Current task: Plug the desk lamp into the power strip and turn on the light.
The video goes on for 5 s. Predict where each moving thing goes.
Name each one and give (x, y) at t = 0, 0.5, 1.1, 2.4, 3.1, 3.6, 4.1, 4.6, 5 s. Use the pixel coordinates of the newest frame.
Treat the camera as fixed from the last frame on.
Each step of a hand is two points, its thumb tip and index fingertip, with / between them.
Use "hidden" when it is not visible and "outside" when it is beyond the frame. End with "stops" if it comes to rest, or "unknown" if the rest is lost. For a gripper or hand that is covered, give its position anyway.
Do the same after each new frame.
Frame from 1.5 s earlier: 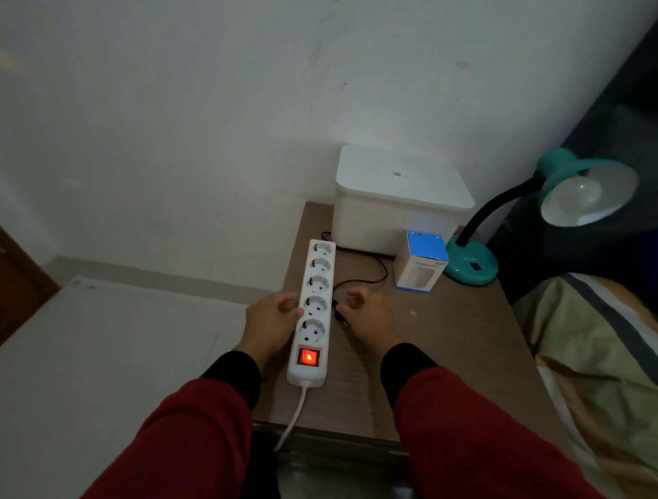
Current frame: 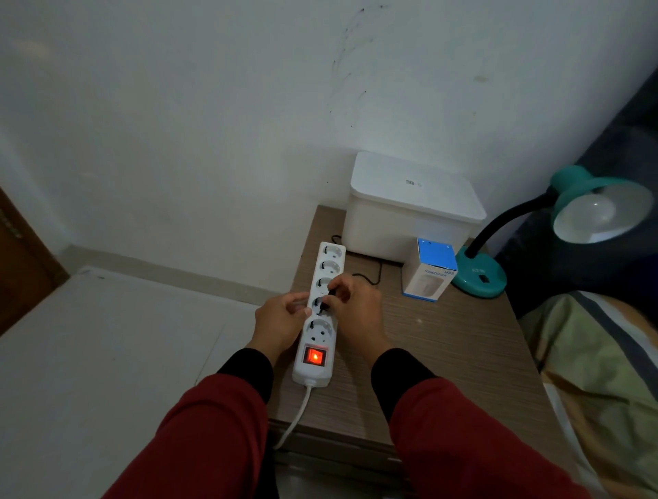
left hand: (311, 307)/(311, 289) (310, 305)/(309, 287) (312, 305)/(304, 312) (496, 276)/(480, 272) (475, 299)/(469, 276) (471, 303)/(462, 285) (468, 305)/(463, 284) stops
right hand: (326, 296)/(329, 286) (318, 298)/(321, 289) (339, 311)/(328, 275) (513, 289)/(511, 281) (486, 297)/(485, 283) (487, 298)/(490, 286) (493, 294)/(488, 286) stops

